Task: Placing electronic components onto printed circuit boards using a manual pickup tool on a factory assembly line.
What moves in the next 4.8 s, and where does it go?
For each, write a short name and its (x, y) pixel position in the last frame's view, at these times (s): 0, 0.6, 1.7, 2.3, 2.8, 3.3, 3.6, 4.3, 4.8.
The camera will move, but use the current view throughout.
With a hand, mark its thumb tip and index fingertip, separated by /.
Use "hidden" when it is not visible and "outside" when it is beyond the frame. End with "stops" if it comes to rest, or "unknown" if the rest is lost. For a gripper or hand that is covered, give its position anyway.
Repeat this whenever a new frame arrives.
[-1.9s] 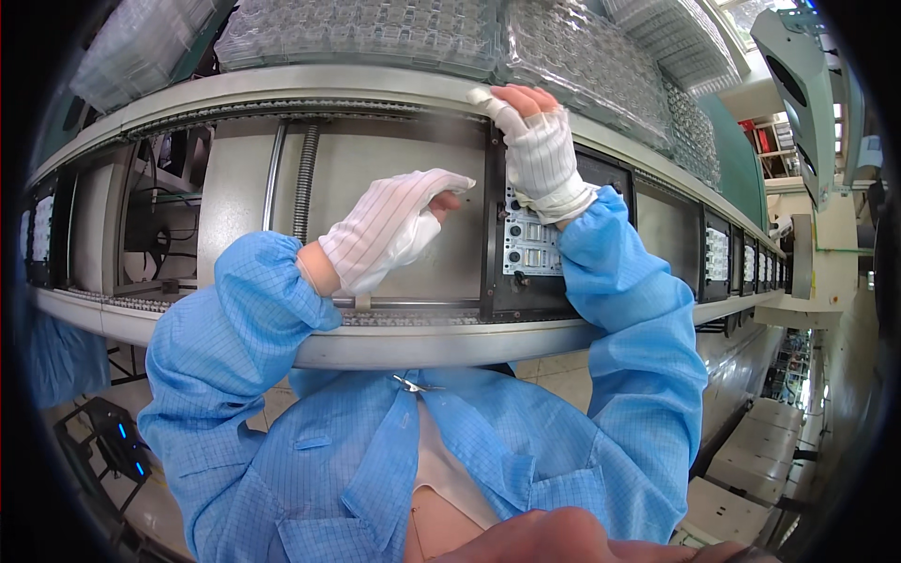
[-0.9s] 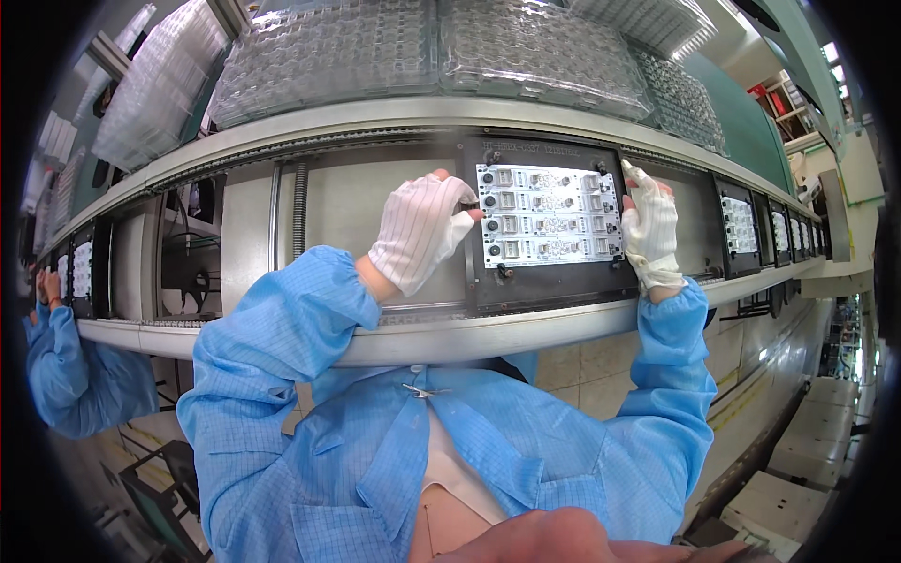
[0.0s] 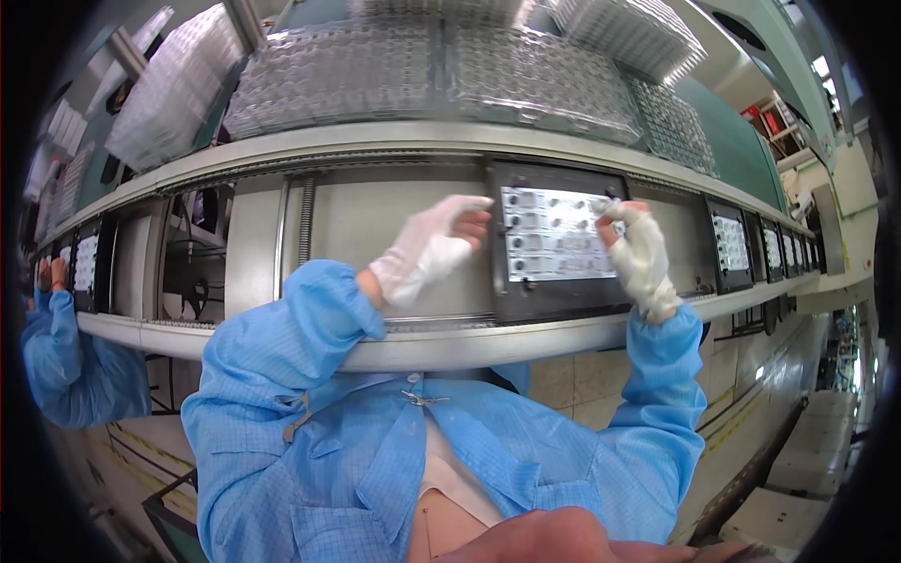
black carrier pallet with white circuit boards: (563, 235) (687, 243) stops
black carrier pallet with white circuit boards: (86, 263) (86, 263) (121, 264) (261, 255) (334, 250) stops
small gray connector: hidden hidden hidden hidden hidden (270, 72) (272, 202) (295, 205) (273, 223)
small white connector: hidden hidden hidden hidden (527, 130) (460, 186) (450, 193) (451, 203) (431, 222)
left hand: (469, 243)/(485, 203) (280, 182)/(282, 169) (156, 289)/(152, 288) (370, 339)/(378, 307) (281, 65)/(298, 49) (281, 81)/(305, 61) (300, 214)/(317, 190) (302, 218)/(318, 200) (290, 235)/(306, 219)
right hand: (598, 237)/(595, 212) (559, 259)/(556, 246) (590, 110)/(584, 87) (577, 69)/(564, 48) (546, 138)/(524, 101) (480, 207)/(466, 162) (466, 209)/(459, 171) (464, 216)/(457, 180) (447, 238)/(438, 198)

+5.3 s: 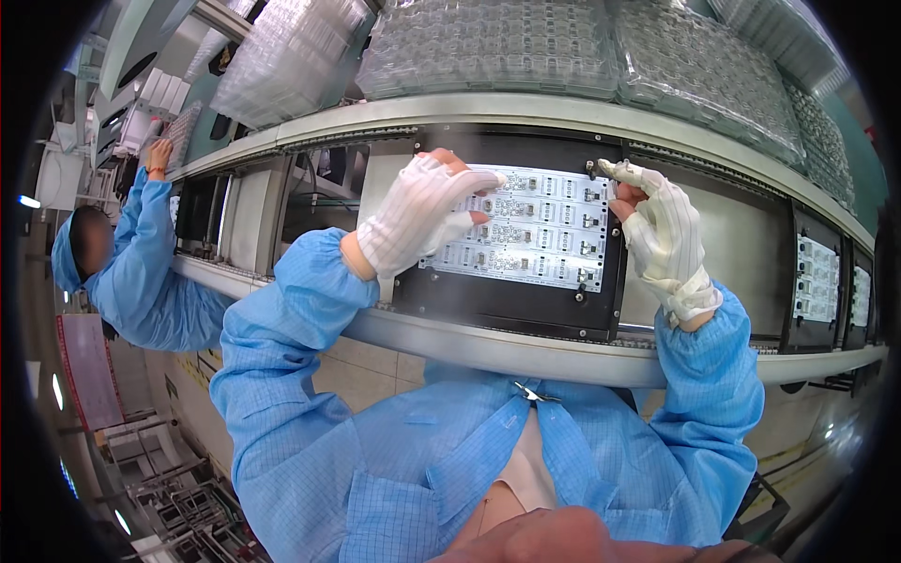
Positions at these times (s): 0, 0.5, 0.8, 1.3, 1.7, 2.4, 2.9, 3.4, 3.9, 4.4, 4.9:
small white connector: (611, 193) (615, 193) (619, 191) (587, 186) (598, 187) (605, 198) (610, 193) stops
small gray connector: hidden hidden hidden hidden hidden hidden hidden (438, 79) (462, 144) (481, 202) (502, 205)
small white connector: hidden hidden hidden hidden hidden hidden hidden hidden (681, 111) (651, 156) (642, 173)
left hand: (475, 216)/(492, 179) (481, 219)/(499, 187) (489, 199)/(504, 168) (475, 157)/(492, 137) (487, 164)/(506, 147) (438, 21)/(450, 4) (391, 32)/(403, 16) (430, 92)/(458, 51) (487, 213)/(525, 183) (481, 214)/(506, 184) (482, 226)/(511, 210)
right hand: (615, 207)/(615, 168) (614, 213)/(611, 179) (629, 211)/(626, 175) (643, 209)/(608, 161) (662, 207)/(622, 158) (641, 215)/(617, 181) (767, 130)/(759, 94) (748, 72)/(736, 44) (698, 121)/(679, 77) (662, 172)/(658, 135) (652, 185)/(648, 147)

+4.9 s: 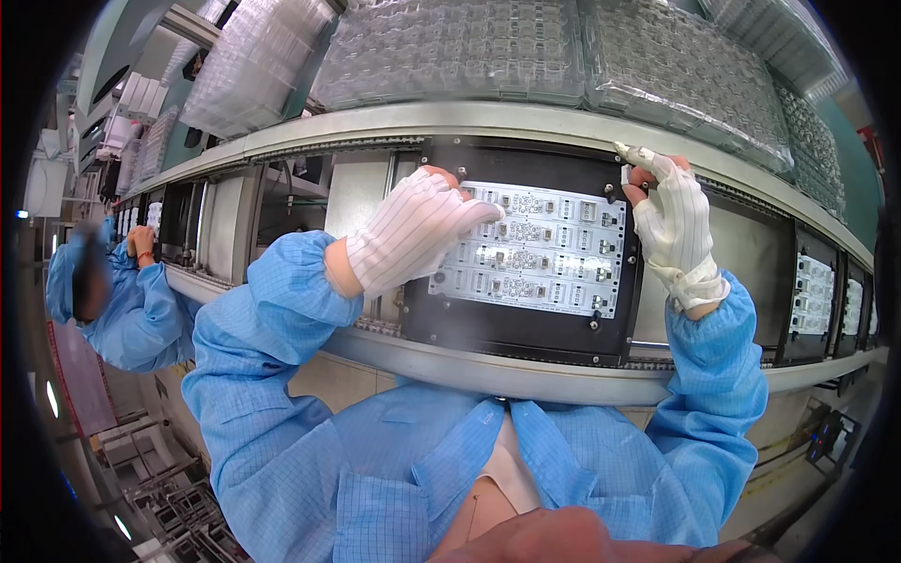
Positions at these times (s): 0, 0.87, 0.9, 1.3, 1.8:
small gray connector: (479, 213) (518, 221) stops
small white connector: (625, 176) (630, 228) (631, 230) (636, 232) (639, 232)
left hand: (460, 229)/(490, 214) (485, 189)/(500, 170) (486, 191)/(503, 172) (484, 197)/(503, 182) (485, 13)/(494, 3)
right hand: (635, 188)/(632, 150) (652, 243)/(618, 197) (655, 244)/(619, 199) (653, 240)/(615, 205) (656, 237)/(630, 205)

